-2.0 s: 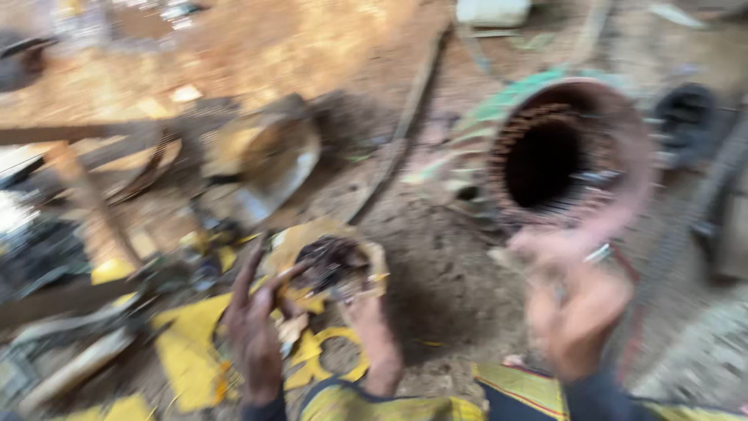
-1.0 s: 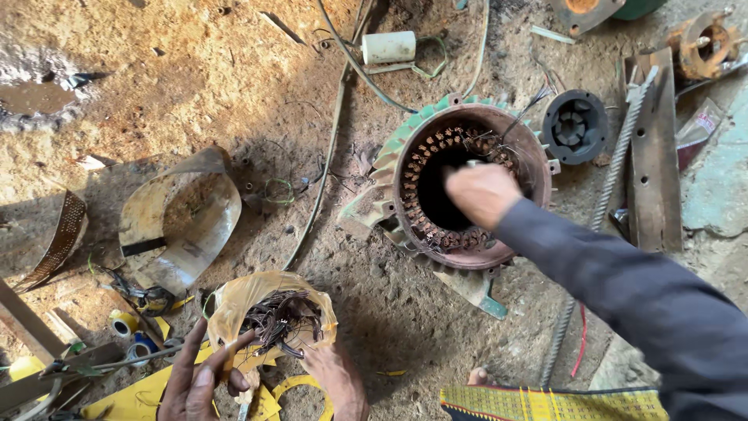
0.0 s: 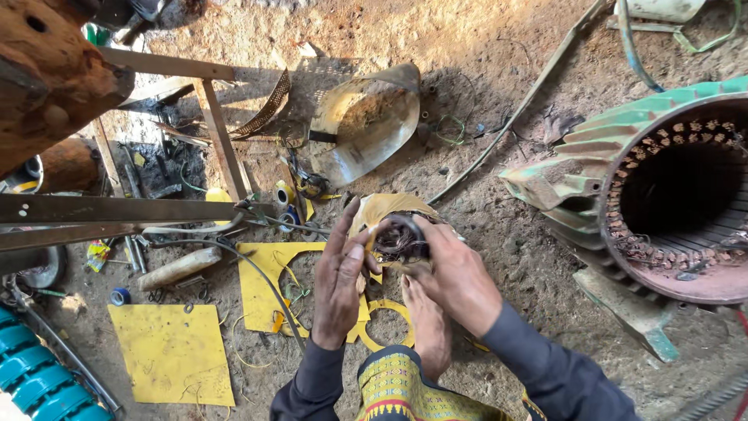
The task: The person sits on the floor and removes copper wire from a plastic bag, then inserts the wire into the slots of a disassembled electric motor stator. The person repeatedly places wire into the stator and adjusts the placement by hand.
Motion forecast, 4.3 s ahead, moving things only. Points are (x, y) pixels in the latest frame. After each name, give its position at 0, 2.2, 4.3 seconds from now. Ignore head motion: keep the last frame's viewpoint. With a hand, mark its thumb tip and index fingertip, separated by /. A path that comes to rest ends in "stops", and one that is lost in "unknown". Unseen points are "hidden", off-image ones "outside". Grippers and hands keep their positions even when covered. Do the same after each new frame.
yellowish translucent plastic bag of wire scraps: (395, 228) hidden (380, 246)
right hand: (415, 266)/(421, 217) (677, 226)/(669, 218) (591, 208)/(594, 188)

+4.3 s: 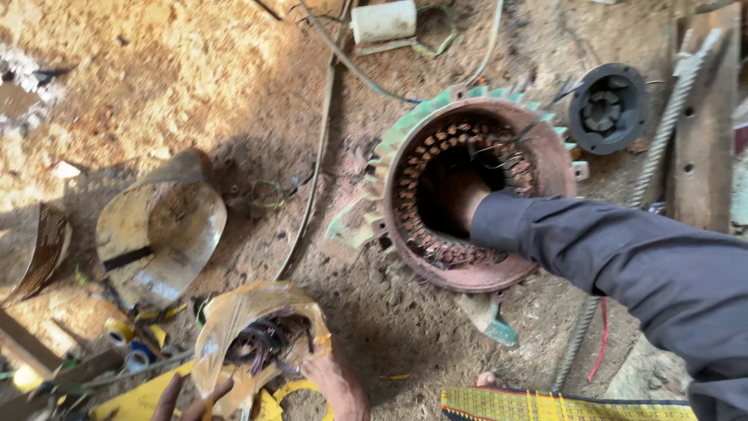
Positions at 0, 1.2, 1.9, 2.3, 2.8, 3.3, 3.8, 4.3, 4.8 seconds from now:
yellowish translucent plastic bag of wire scraps: (259, 333) (270, 324) (235, 351) (247, 348) (242, 350) (232, 348) (230, 346) (206, 350) (229, 342)
small bunch of thin copper wire strands: hidden (519, 216) (257, 420) (263, 398) (249, 388) (234, 383) (233, 380) (248, 383) (211, 385)
left hand: outside/(176, 376) (210, 390)/(204, 346) outside/(290, 414) (268, 413)/(287, 415) (234, 404)/(271, 380) (236, 403)/(258, 404) (237, 391)/(260, 373) (246, 401)/(257, 368) (227, 387)/(246, 370)
right hand: (434, 206)/(430, 187) (536, 205)/(530, 187) outside/(258, 412) (319, 381)/(312, 366) (309, 305)/(305, 280) (281, 171)/(298, 160) (271, 295)/(265, 282) (263, 383)/(261, 343) outside/(232, 362)

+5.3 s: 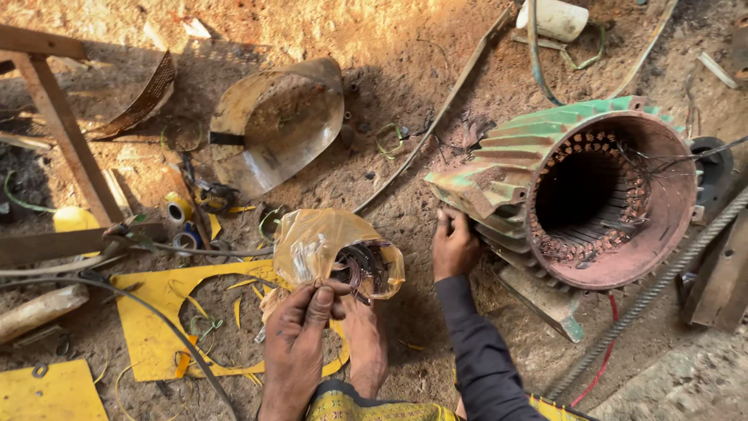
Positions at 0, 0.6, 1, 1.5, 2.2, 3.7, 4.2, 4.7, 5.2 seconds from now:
small bunch of thin copper wire strands: (324, 282) (326, 278) (315, 276) (300, 270) (335, 281) (321, 278) (305, 271) (299, 270) (274, 269)
left hand: (329, 293)/(346, 291) (332, 289)/(347, 276) (322, 286)/(342, 275) (308, 279)/(328, 272) (329, 286)/(347, 275) (321, 286)/(341, 300) (308, 280)/(331, 293) (302, 280)/(323, 292) (276, 277)/(302, 292)
right hand: (442, 212)/(448, 212) (436, 218)/(439, 220) (386, 304)/(380, 301) (383, 304)/(376, 299) (357, 307)/(352, 300) (450, 65)/(464, 79) (433, 82)/(439, 78) (423, 88)/(429, 83) (438, 262)/(424, 251)

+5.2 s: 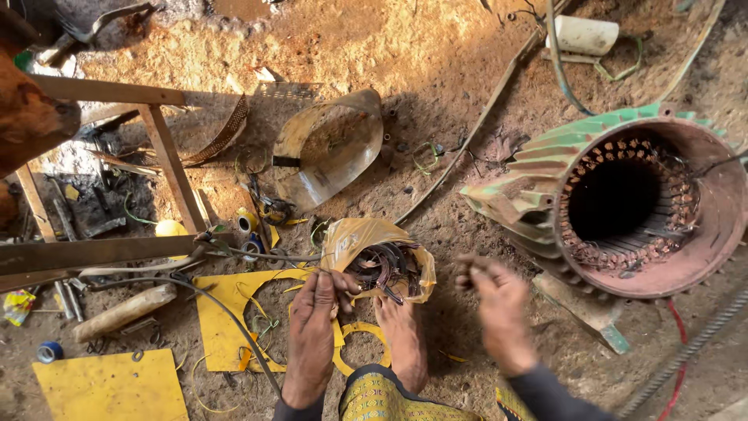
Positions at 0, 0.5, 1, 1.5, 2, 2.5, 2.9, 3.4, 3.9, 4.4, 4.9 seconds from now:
yellowish translucent plastic bag of wire scraps: (376, 260) (365, 269) (367, 272) (370, 272) (381, 260) (381, 261) (377, 256) (351, 253) (370, 255) stops
small bunch of thin copper wire strands: (323, 269) (293, 296) (286, 305) (293, 297) (335, 285) (347, 293) (352, 291) (332, 282) stops
left hand: (324, 276)/(346, 290) (289, 297)/(311, 310) (285, 309)/(308, 320) (290, 301)/(314, 312) (336, 290)/(363, 293) (349, 297)/(367, 289) (357, 298)/(372, 293) (340, 290)/(356, 293) (336, 288)/(354, 293) (338, 286)/(356, 291) (341, 288)/(359, 286)
right hand: (471, 268)/(458, 258) (417, 315)/(414, 302) (412, 275)/(408, 250) (449, 260)/(447, 252) (375, 317)/(365, 322) (386, 295)/(375, 287) (384, 309)/(374, 298) (375, 280)/(361, 256) (400, 294)/(393, 286) (411, 273)/(413, 263) (403, 285)/(427, 252)

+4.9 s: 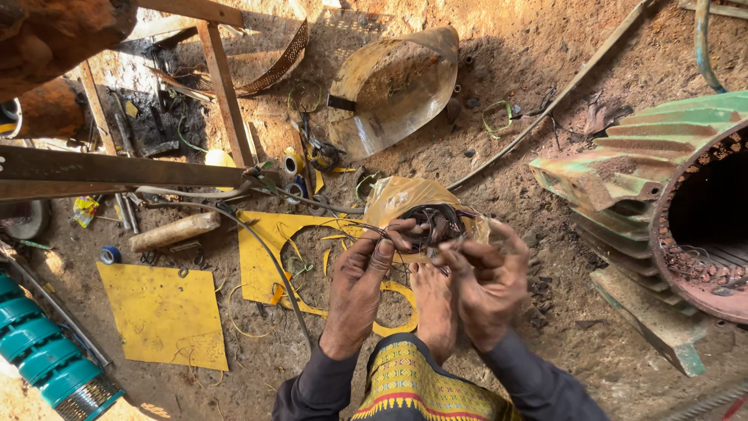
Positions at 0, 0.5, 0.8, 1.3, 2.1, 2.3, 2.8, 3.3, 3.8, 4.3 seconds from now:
left hand: (388, 244)/(406, 246) (405, 260)/(413, 245) (376, 245)/(394, 248) (399, 239)/(411, 213) (383, 231)/(400, 223) (390, 236)/(405, 233) (383, 236)/(395, 227) (379, 236)/(393, 237) (383, 236)/(396, 234) (385, 237)/(401, 242)
right hand: (452, 253)/(486, 223) (411, 240)/(424, 208) (491, 233)/(500, 205) (417, 256)/(409, 223) (456, 227)/(461, 220) (428, 244)/(425, 235) (405, 239)/(395, 234) (473, 211)/(465, 192) (442, 228)/(442, 209) (472, 236)/(491, 208)

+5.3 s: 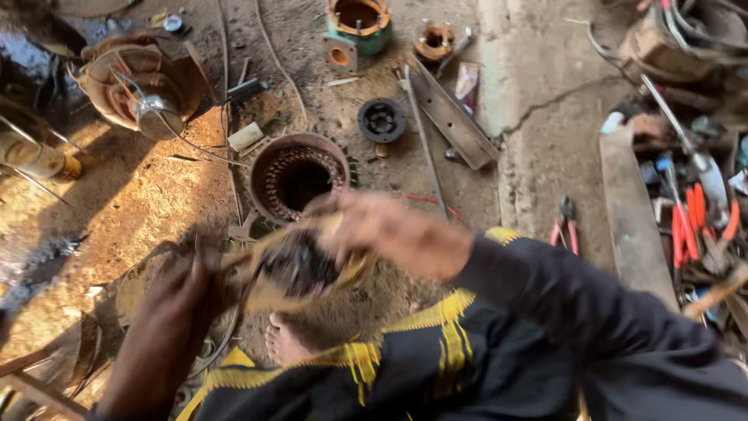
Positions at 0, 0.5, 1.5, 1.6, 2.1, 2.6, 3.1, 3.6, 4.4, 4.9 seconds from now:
yellowish translucent plastic bag of wire scraps: (297, 264) (507, 139) (594, 160) (594, 162) (588, 167) stops
small bunch of thin copper wire strands: (199, 251) (408, 93) hidden hidden (278, 263) (332, 289) (413, 329) (396, 304) (333, 312) hidden
left hand: (229, 278)/(239, 259) (403, 73)/(419, 90) (273, 229)/(288, 239) (272, 239)/(288, 248) (276, 253)/(289, 262) (402, 323)/(407, 316) (413, 341)/(411, 336) (384, 312)/(382, 289) (303, 296)/(332, 287) (385, 328)/(394, 295)
right hand: (343, 229)/(309, 210) (673, 76)/(637, 60) (650, 151)/(642, 151) (654, 159)/(650, 155) (689, 176)/(678, 178) (470, 346)/(434, 338) (436, 322)/(423, 309) (408, 297)/(402, 308) (373, 378)/(369, 320) (399, 343)/(366, 326)

